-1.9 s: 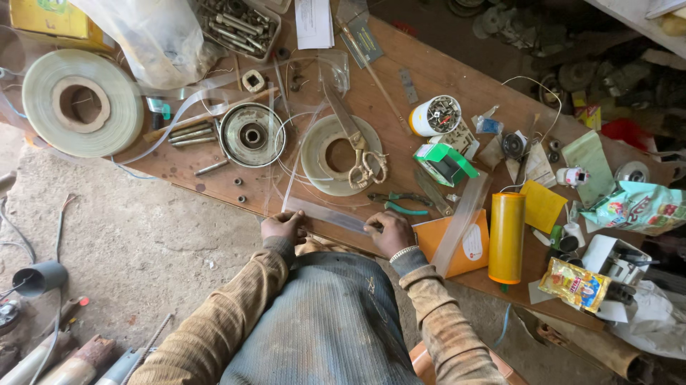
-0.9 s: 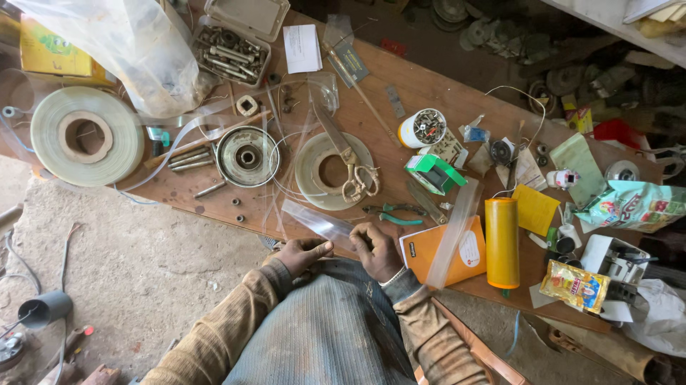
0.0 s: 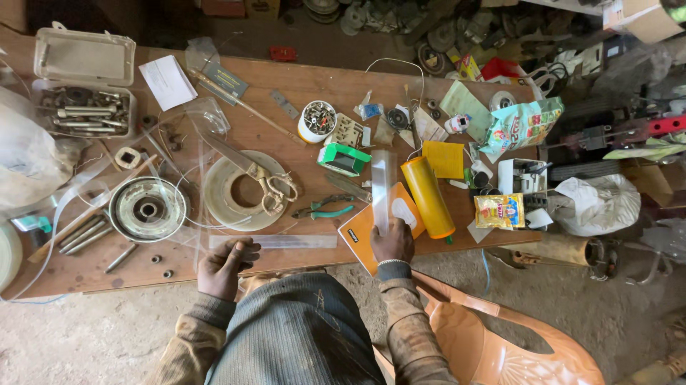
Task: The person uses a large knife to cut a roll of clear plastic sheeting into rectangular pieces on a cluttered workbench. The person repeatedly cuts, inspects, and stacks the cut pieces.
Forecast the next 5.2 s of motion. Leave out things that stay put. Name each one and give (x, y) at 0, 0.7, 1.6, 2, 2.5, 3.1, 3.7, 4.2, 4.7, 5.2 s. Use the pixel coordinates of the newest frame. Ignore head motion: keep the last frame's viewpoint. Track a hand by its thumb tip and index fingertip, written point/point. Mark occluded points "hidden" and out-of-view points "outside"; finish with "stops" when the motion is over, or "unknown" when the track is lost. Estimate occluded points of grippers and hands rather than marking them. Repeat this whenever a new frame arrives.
translucent plastic strip: hidden hidden hidden (379, 213) (377, 213) (387, 222) (354, 224) (297, 227) (278, 243) (270, 247)
stack of translucent plastic strips: (381, 195) (383, 193) (377, 209) (384, 189) (383, 182) (383, 201) stops
left hand: (239, 245)/(249, 242) (262, 238)/(270, 233) (343, 228)/(337, 208) (362, 223)/(357, 210) (364, 231)/(359, 231) (360, 247)/(355, 248) (340, 187)/(337, 176) (269, 205)/(270, 176) (250, 230)/(253, 198) (238, 254)/(234, 195)
right hand: (375, 227)/(390, 223) (381, 225)/(379, 221) (380, 232)/(386, 235) (377, 235)/(381, 230) (388, 226)/(375, 228) (419, 185)/(404, 174) (354, 194)/(333, 200) (295, 214)/(281, 226) (275, 226)/(263, 239) (266, 228)/(255, 232)

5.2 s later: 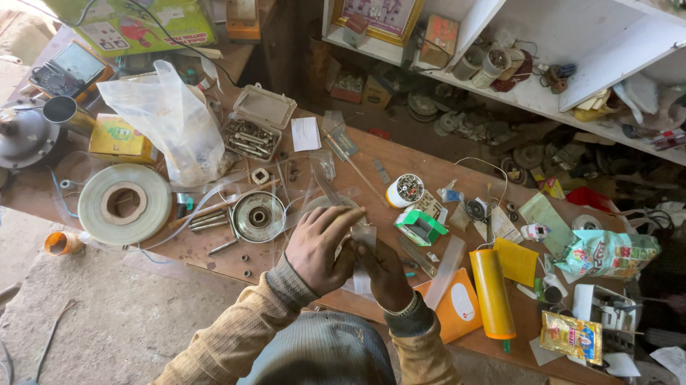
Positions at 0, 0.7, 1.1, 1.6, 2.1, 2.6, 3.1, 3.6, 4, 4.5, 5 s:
translucent plastic strip: (363, 257) (359, 259) (359, 259) (359, 256) (348, 262) (347, 262) (354, 262) (391, 287) (447, 324) (457, 314) (449, 305)
left hand: (347, 249)/(362, 207) (345, 246)/(354, 228) (338, 238)/(343, 226) (332, 240)/(334, 229) (339, 232)/(343, 225) (337, 238)/(339, 223) (339, 246)/(349, 230) (384, 280)/(387, 269) (437, 309)/(444, 306) (442, 285)/(430, 284) (438, 288)/(433, 284)
right hand: (360, 246)/(349, 248) (352, 252)/(341, 257) (357, 247)/(340, 251) (358, 246)/(344, 248) (346, 252)/(333, 261) (342, 256)/(331, 265) (350, 255)/(337, 266) (388, 291)/(379, 305) (445, 334)/(433, 340) (449, 308)/(455, 312) (436, 300)/(445, 305)

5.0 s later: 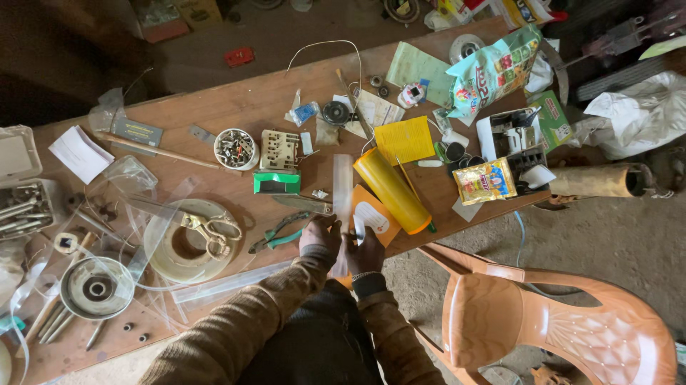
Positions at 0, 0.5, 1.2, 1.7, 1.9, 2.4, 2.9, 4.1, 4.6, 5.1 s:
translucent plastic strip: (359, 230) (357, 229) (356, 225) (377, 226) (363, 249) (370, 253) (374, 256) (271, 275) (148, 351) (148, 368)
stack of translucent plastic strips: (341, 209) (342, 204) (342, 218) (336, 210) (329, 194) (332, 212) (332, 212) (332, 229) stops
left hand: (340, 221)/(335, 216) (344, 215)/(335, 213) (349, 182)/(341, 182) (343, 197)/(344, 194) (363, 224)/(364, 224) (354, 207)/(328, 190) (331, 187)/(323, 188) (261, 301)/(256, 293) outside/(59, 381) (78, 373)/(83, 362)
right hand: (344, 234)/(356, 232) (346, 231)/(355, 230) (342, 231)/(354, 228) (368, 218)/(367, 215) (368, 216)/(362, 213) (391, 216)/(382, 219) (387, 224)/(379, 230) (273, 265)/(257, 261) (178, 323)/(173, 323) (157, 339)/(159, 345)

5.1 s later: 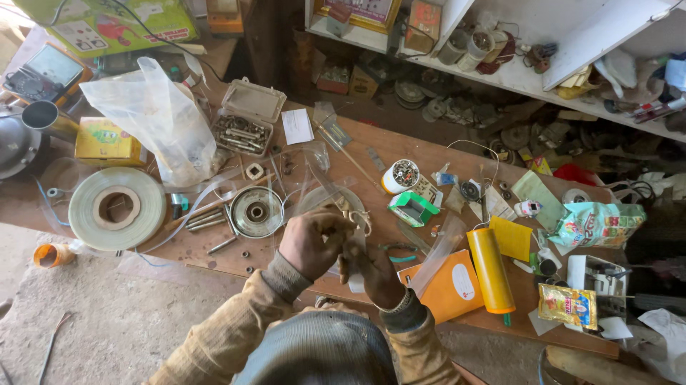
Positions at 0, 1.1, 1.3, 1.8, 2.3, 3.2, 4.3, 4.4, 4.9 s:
translucent plastic strip: (356, 257) (365, 229) (346, 235) (321, 233) (325, 244) (324, 241) (345, 223) (345, 224) (346, 228)
left hand: (346, 227)/(352, 223) (329, 218)/(329, 219) (338, 241)/(338, 244) (323, 220)/(322, 221) (314, 192)/(328, 189) (311, 188)/(325, 170) (333, 189)/(336, 169) (332, 189)/(337, 171) (333, 191)/(337, 178)
right hand: (354, 247)/(342, 255) (367, 229)/(357, 240) (351, 224)/(336, 233) (319, 245)/(313, 256) (324, 261)/(318, 270) (325, 262)/(317, 270) (345, 216)/(334, 221) stops

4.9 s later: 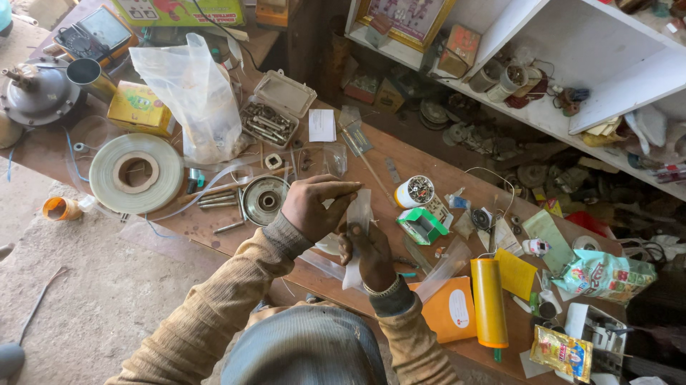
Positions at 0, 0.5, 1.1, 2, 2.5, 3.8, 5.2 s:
translucent plastic strip: (357, 235) (343, 211) (323, 192) (330, 213) (337, 223) (315, 210) (320, 209)
large brass-handled scissors: (350, 211) (350, 211) (350, 211) (350, 211) (350, 211) (352, 202) (346, 274)
left hand: (351, 197)/(357, 185) (334, 142)/(339, 138) (303, 113)/(304, 106) (307, 152)/(308, 149) (259, 124)/(253, 114) (329, 260)/(332, 253) (337, 255)/(341, 247)
right hand: (355, 226)/(342, 229) (343, 239)/(328, 242) (336, 263)/(324, 267) (346, 274)/(335, 280) (346, 264)/(339, 272) (358, 235)/(365, 224) (357, 303)/(356, 315)

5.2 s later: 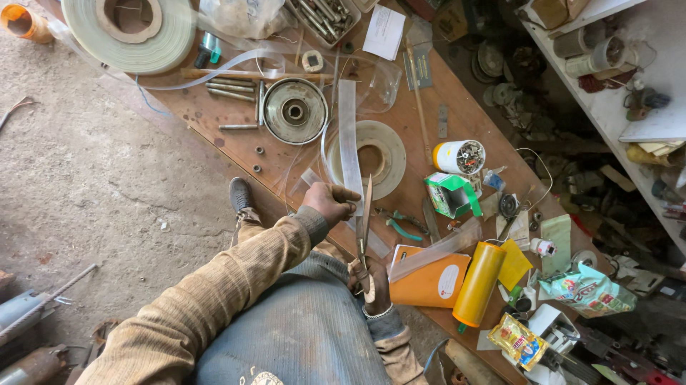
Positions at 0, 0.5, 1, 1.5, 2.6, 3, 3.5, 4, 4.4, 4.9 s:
translucent plastic strip: (348, 148) (346, 149) (347, 148) (351, 151) (355, 153) (358, 158) (360, 159) (359, 162) (357, 164) (351, 184)
large brass-handled scissors: (362, 237) (360, 239) (359, 240) (360, 242) (359, 248) (362, 249) (361, 251) (360, 249) (358, 250) (362, 274)
left hand: (353, 208)/(359, 199) (350, 208)/(357, 200) (351, 209)/(351, 201) (349, 201)/(341, 197) (352, 206)/(349, 207) (351, 210)/(347, 212) (351, 211)/(348, 214) (349, 214)/(345, 216) (346, 214)/(342, 214) (356, 134)/(371, 148)
right hand: (358, 262)/(351, 271) (356, 263)/(349, 272) (351, 264)/(350, 279) (347, 266)/(349, 282) (343, 269)/(343, 286) (347, 268)/(344, 284) (342, 272)/(341, 287) (342, 268)/(342, 284) (341, 271)/(340, 283) (346, 293)/(351, 308)

